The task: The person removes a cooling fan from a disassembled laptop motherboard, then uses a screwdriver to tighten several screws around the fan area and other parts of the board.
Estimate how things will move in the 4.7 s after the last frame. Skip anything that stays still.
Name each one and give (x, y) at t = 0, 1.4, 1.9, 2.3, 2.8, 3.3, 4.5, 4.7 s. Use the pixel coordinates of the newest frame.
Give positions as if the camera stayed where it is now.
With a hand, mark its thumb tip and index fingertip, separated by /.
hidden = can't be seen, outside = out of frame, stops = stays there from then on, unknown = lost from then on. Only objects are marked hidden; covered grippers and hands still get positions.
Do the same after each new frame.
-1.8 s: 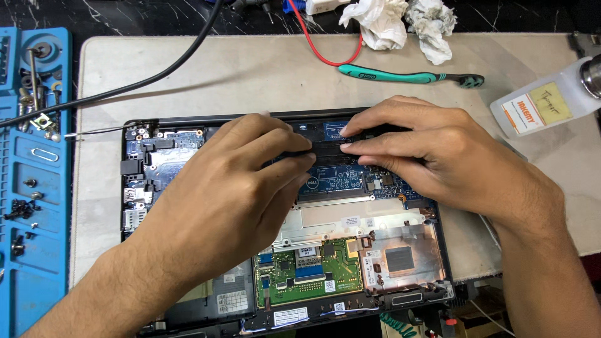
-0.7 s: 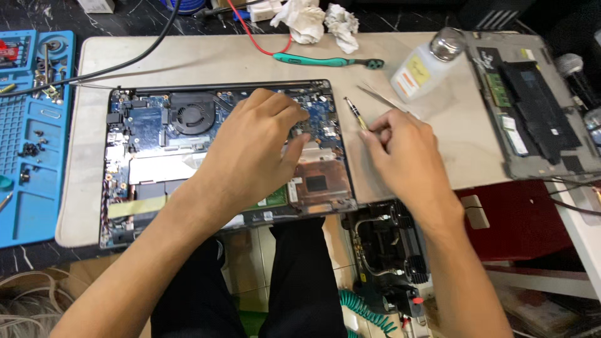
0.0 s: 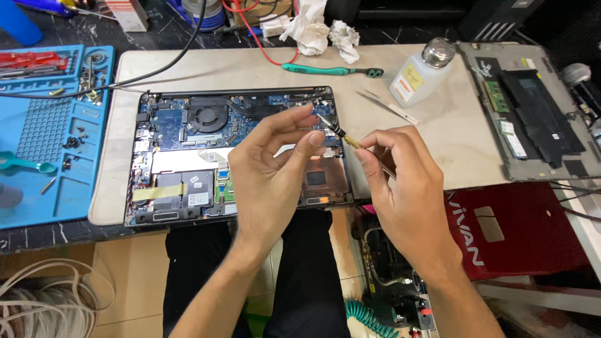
silver precision screwdriver with yellow tape: (364, 150) (297, 148) (117, 130) (89, 124) (104, 120) (113, 120) (104, 118) (123, 125)
left hand: (320, 133)/(311, 110) (223, 150)/(224, 145) (98, 170)/(96, 168) (34, 166)/(19, 148) (68, 144)/(67, 146) (66, 145)/(61, 152) (36, 155)/(31, 161) (80, 177)/(48, 180)
right hand: (362, 151)/(363, 146) (305, 150)/(310, 140) (154, 134)/(149, 126) (128, 126)/(126, 122) (140, 123)/(138, 121) (147, 125)/(145, 120) (138, 124)/(138, 122) (153, 137)/(155, 126)

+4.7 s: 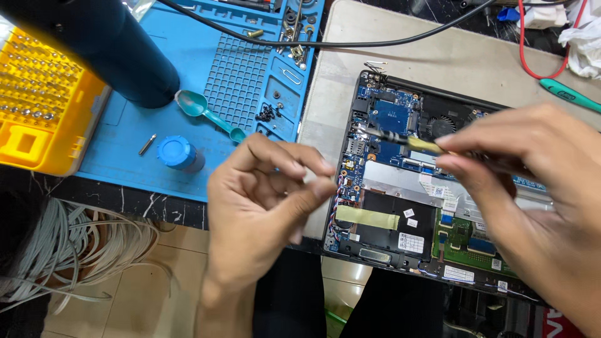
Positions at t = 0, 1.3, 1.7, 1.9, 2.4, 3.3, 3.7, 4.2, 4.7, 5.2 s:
silver precision screwdriver with yellow tape: (455, 152) (436, 219) (435, 215) (434, 204) (419, 166) (529, 236) outside outside outside outside
tiny black screw: hidden (312, 193) (324, 177) (327, 172) (337, 159) hidden hidden (511, 146) (521, 156) (585, 190)
left hand: (329, 186)/(294, 178) (337, 209)/(305, 191) (338, 208)/(308, 186) (299, 212)/(269, 173) (293, 165)/(300, 153) (429, 217)/(431, 217) (566, 261)/(540, 229) outside/(589, 164) outside outside
right hand: (439, 161)/(443, 145) (427, 220)/(430, 212) (419, 214)/(429, 208) (425, 210)/(429, 195) (412, 168)/(411, 159) (520, 250)/(526, 220) outside outside outside outside

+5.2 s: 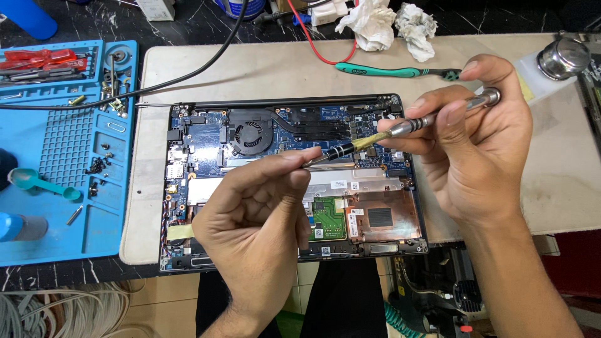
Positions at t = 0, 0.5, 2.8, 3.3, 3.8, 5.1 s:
silver precision screwdriver with yellow tape: (402, 129) (402, 107) hidden hidden (319, 67) (310, 70)
tiny black screw: (303, 166) (300, 152) hidden hidden (290, 123) (287, 122)
left hand: (300, 173)/(299, 168) (295, 188)/(239, 122) (306, 203)/(298, 132) stops
right hand: (452, 105)/(465, 80) (438, 77)/(468, 27) unknown

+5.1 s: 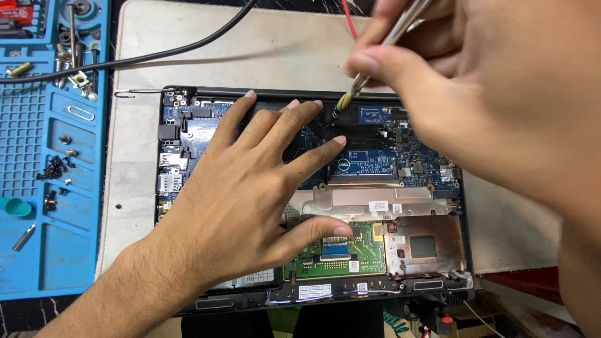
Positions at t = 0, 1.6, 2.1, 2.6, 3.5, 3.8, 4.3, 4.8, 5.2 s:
silver precision screwdriver with yellow tape: (376, 56) hidden hidden hidden (129, 256) (187, 253) (453, 245) (459, 265) (460, 276)
tiny black screw: hidden hidden hidden hidden hidden hidden (254, 273) (313, 256) (302, 244)
left hand: (351, 233)/(341, 140) (348, 228)/(338, 137) (349, 228)/(338, 137) (346, 238)/(336, 139) (88, 224)/(83, 220) (79, 226)/(76, 227) (245, 285)/(266, 265) (305, 262)/(314, 247) (296, 255)/(307, 239)

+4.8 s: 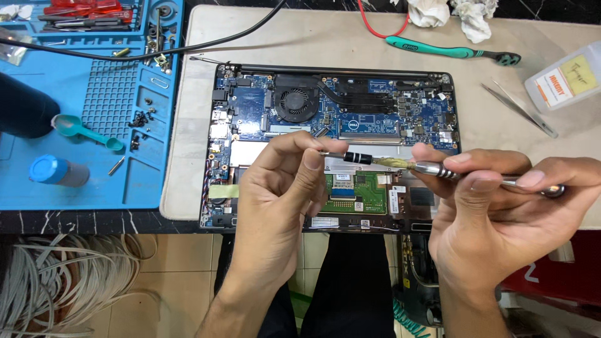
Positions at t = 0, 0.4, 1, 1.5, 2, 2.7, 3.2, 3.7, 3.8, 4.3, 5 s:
silver precision screwdriver with yellow tape: (437, 170) (432, 169) (427, 156) (507, 68) (483, 35) (471, 39) (455, 49) (451, 36) outside (575, 1) outside
tiny black screw: (320, 153) (313, 144) (318, 141) (373, 90) (408, 95) (405, 99) (400, 102) hidden hidden hidden hidden
left hand: (314, 152)/(322, 151) (308, 148)/(317, 145) (310, 148)/(323, 142) (360, 142)/(361, 102) (402, 163)/(380, 112) (407, 152)/(376, 116) (406, 153)/(374, 118) (409, 153)/(376, 118) (407, 155)/(378, 116) (398, 159)/(379, 111) (500, 159)/(494, 120)
right hand: (481, 166)/(531, 179) (470, 169)/(528, 179) (462, 153)/(507, 162) (543, 35)/outside (464, 23)/outside (453, 29)/outside (438, 42)/(473, 1) (431, 39)/(455, 24) (480, 1)/(491, 7) outside outside

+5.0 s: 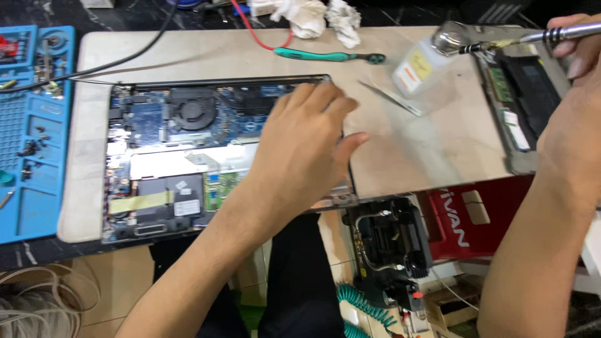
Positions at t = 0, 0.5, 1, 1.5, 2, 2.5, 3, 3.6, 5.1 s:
silver precision screwdriver with yellow tape: (549, 36) (522, 100) (472, 85) (475, 128) (347, 134) (332, 136) (357, 63) (326, 101) (353, 92)
left hand: (365, 139)/(354, 108) (458, 136)/(448, 106) (454, 135)/(448, 107) (436, 120)/(433, 96) (286, 116)/(284, 111) (234, 101)/(238, 99) (246, 107)/(245, 82) (223, 101)/(223, 78) (267, 142)/(223, 71)
right hand: outside/(573, 52) (534, 52)/(507, 68) (452, 67)/(456, 70) (433, 80)/(436, 90) (300, 106)/(306, 121) (310, 84)/(284, 89) (415, 66)/(415, 63) (374, 101)/(385, 98) (391, 82)/(408, 78)

